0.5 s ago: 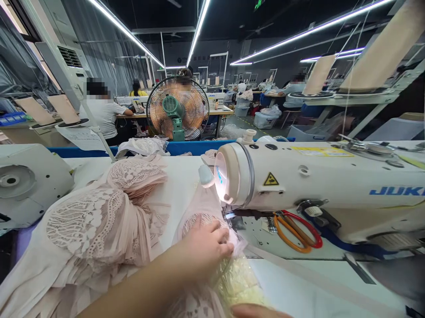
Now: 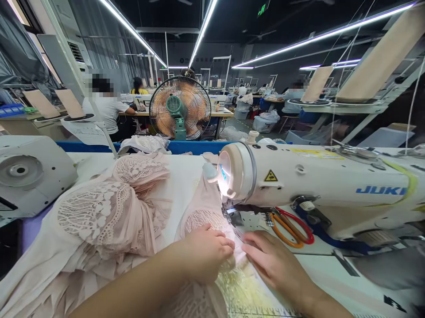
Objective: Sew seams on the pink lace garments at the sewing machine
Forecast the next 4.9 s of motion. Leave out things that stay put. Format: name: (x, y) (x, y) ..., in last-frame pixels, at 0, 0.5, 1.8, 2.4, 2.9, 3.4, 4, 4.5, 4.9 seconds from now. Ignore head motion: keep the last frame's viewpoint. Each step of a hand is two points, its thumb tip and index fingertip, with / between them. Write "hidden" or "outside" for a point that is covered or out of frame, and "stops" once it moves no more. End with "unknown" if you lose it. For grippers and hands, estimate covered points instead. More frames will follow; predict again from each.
pink lace bra garment: (203, 265) (201, 269) (202, 261) (198, 258) (198, 247) (201, 249) (209, 247) (212, 249) (213, 248)
left hand: (217, 274)/(232, 262) (207, 272)/(223, 272) (217, 238)/(220, 239) (215, 235)/(223, 233) (210, 220)/(219, 217) (222, 262)/(220, 259) (205, 220)/(208, 215) (216, 245)/(222, 237) (225, 242)/(224, 228)
right hand: (252, 253)/(242, 253) (254, 262)/(245, 261) (233, 251)/(230, 236) (233, 246)/(229, 229) (234, 247)/(230, 232) (257, 258)/(250, 252) (230, 259)/(234, 280) (238, 266)/(226, 254) (238, 259)/(228, 246)

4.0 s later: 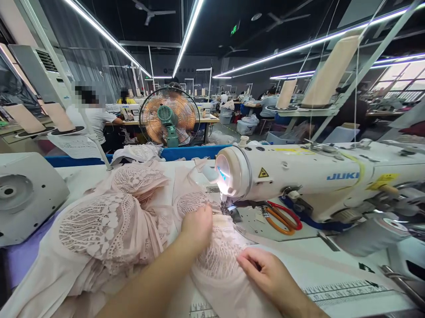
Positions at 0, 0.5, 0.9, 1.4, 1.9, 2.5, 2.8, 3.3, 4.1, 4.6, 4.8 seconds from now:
pink lace bra garment: (216, 247) (218, 249) (219, 248) (221, 247) (221, 243) (221, 241) (217, 234) (216, 233) (219, 230) (214, 220) (212, 215)
left hand: (209, 222)/(210, 217) (222, 244)/(225, 236) (230, 240)/(227, 227) (230, 235)/(226, 221) (222, 227)/(220, 216) (227, 266)/(212, 215) (216, 248)/(206, 206) (205, 228)/(203, 196) (214, 214)/(213, 203) (246, 280)/(239, 256) (238, 269)/(238, 249)
right hand: (237, 255)/(243, 274) (245, 261)/(232, 252) (243, 254)/(232, 244) (241, 243)/(232, 244) (236, 238)/(228, 232) (247, 249)/(241, 252) (245, 242)/(235, 236) (253, 249)/(231, 227) (250, 255)/(244, 255) (261, 269)/(252, 267) (256, 260)/(245, 256)

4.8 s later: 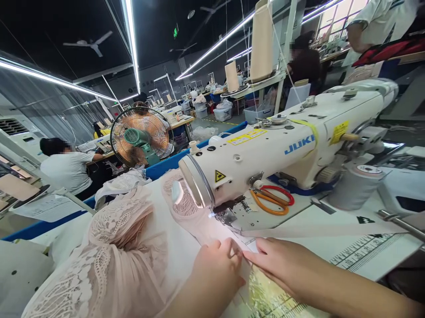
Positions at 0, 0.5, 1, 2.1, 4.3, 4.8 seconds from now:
pink lace bra garment: (205, 230) (200, 221) (192, 213) (182, 202) (173, 194) (173, 194)
left hand: (245, 283)/(241, 257) (222, 261)/(227, 242) (206, 240)/(216, 233) (189, 225)/(192, 215) unknown
right hand: (260, 264)/(250, 262) (263, 256)/(233, 241) (260, 256)/(225, 230) (251, 252)/(233, 240) unknown

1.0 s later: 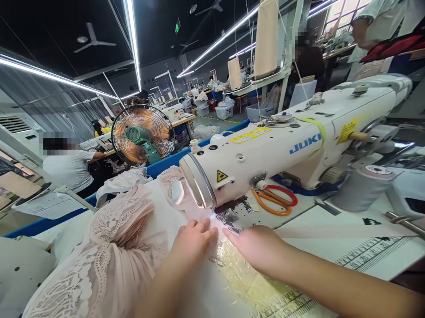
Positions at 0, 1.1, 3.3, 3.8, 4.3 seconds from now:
pink lace bra garment: (193, 212) (183, 201) (173, 193) stops
pink lace bra garment: hidden hidden (224, 317) (224, 317) outside
left hand: (206, 240)/(217, 233) (189, 224)/(192, 214) unknown
right hand: (261, 256)/(225, 230) (253, 252)/(234, 240) unknown

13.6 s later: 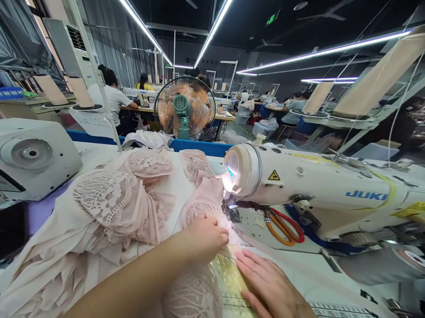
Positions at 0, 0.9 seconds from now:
pink lace bra garment: (199, 256) (201, 242)
left hand: (215, 249)/(220, 248) (217, 228)/(219, 230)
right hand: (245, 289)/(232, 264) (228, 256)/(221, 235)

